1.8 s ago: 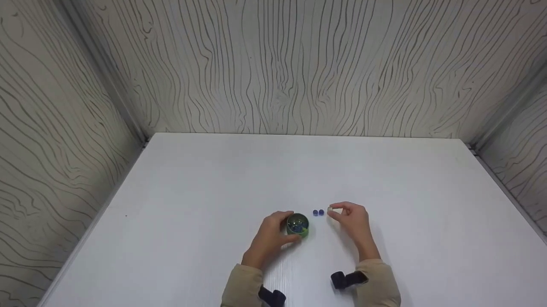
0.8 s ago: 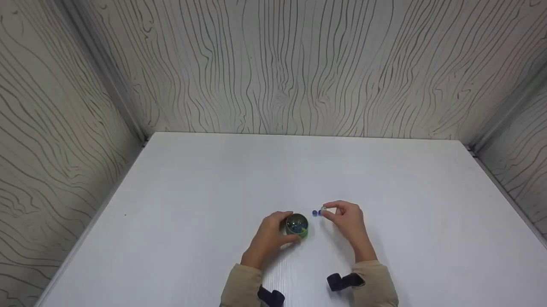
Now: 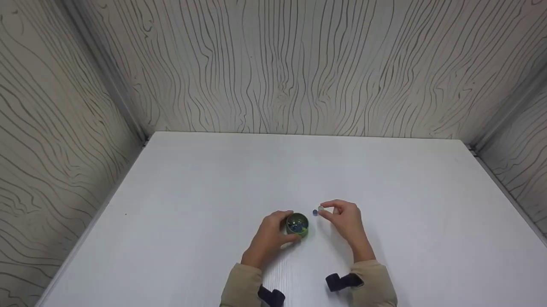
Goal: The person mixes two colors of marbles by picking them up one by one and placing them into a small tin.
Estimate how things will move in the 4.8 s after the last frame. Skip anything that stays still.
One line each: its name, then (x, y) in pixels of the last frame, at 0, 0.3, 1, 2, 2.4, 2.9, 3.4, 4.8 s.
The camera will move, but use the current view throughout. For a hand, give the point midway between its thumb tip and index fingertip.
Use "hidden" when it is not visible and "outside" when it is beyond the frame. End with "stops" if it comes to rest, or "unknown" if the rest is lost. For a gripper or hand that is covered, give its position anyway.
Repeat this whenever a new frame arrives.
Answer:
white marble: (320, 209) (318, 209) (315, 209) (305, 213) (302, 215) hidden hidden hidden
right hand: (326, 216) (322, 216) (321, 216) (310, 220) (306, 222) (304, 223) (309, 219) (330, 214)

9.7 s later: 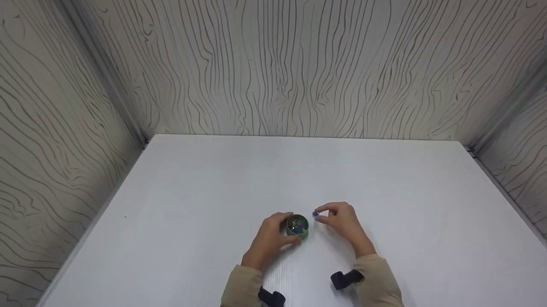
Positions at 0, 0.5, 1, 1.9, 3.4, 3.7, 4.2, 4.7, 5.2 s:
right hand: (322, 222) (318, 223) (315, 224) (311, 226) (313, 225) (315, 223) (317, 223) stops

